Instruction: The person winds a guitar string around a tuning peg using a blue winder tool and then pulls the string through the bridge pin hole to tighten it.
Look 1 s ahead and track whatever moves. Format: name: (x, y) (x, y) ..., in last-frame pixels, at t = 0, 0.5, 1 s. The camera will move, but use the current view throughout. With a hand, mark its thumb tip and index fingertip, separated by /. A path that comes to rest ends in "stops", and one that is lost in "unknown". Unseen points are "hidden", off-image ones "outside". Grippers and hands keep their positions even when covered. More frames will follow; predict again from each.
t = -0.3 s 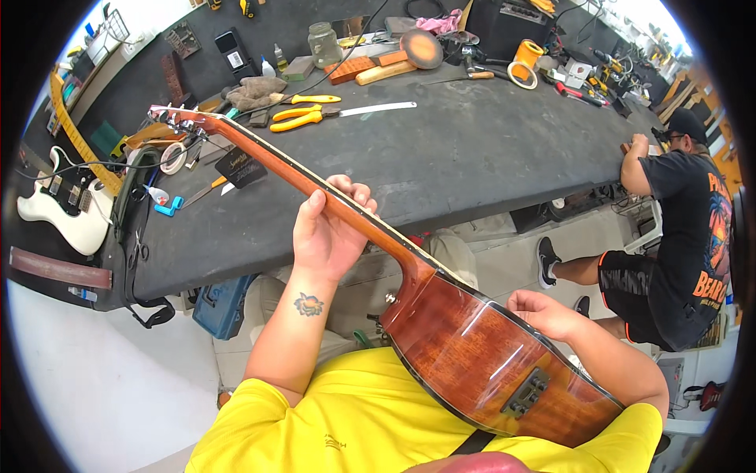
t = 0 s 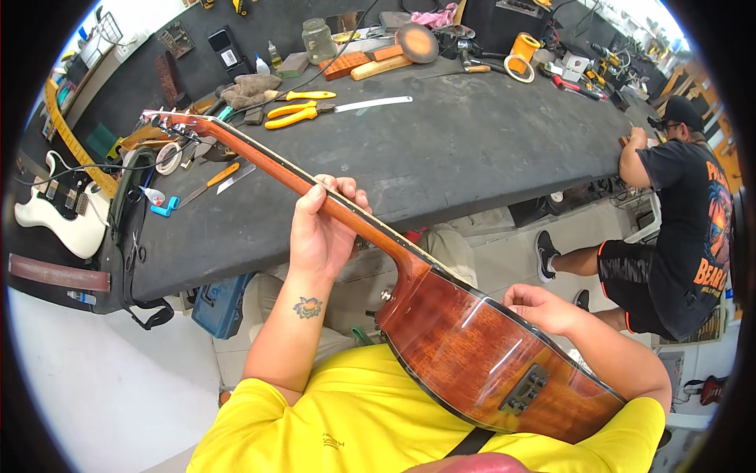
brown acoustic guitar: (452, 322) (438, 346) (438, 369)
left hand: (312, 185)/(333, 189) (286, 197)/(314, 198) (168, 167)/(207, 173)
right hand: (507, 309)/(508, 312) (508, 322)/(508, 325) (500, 331)/(500, 336)

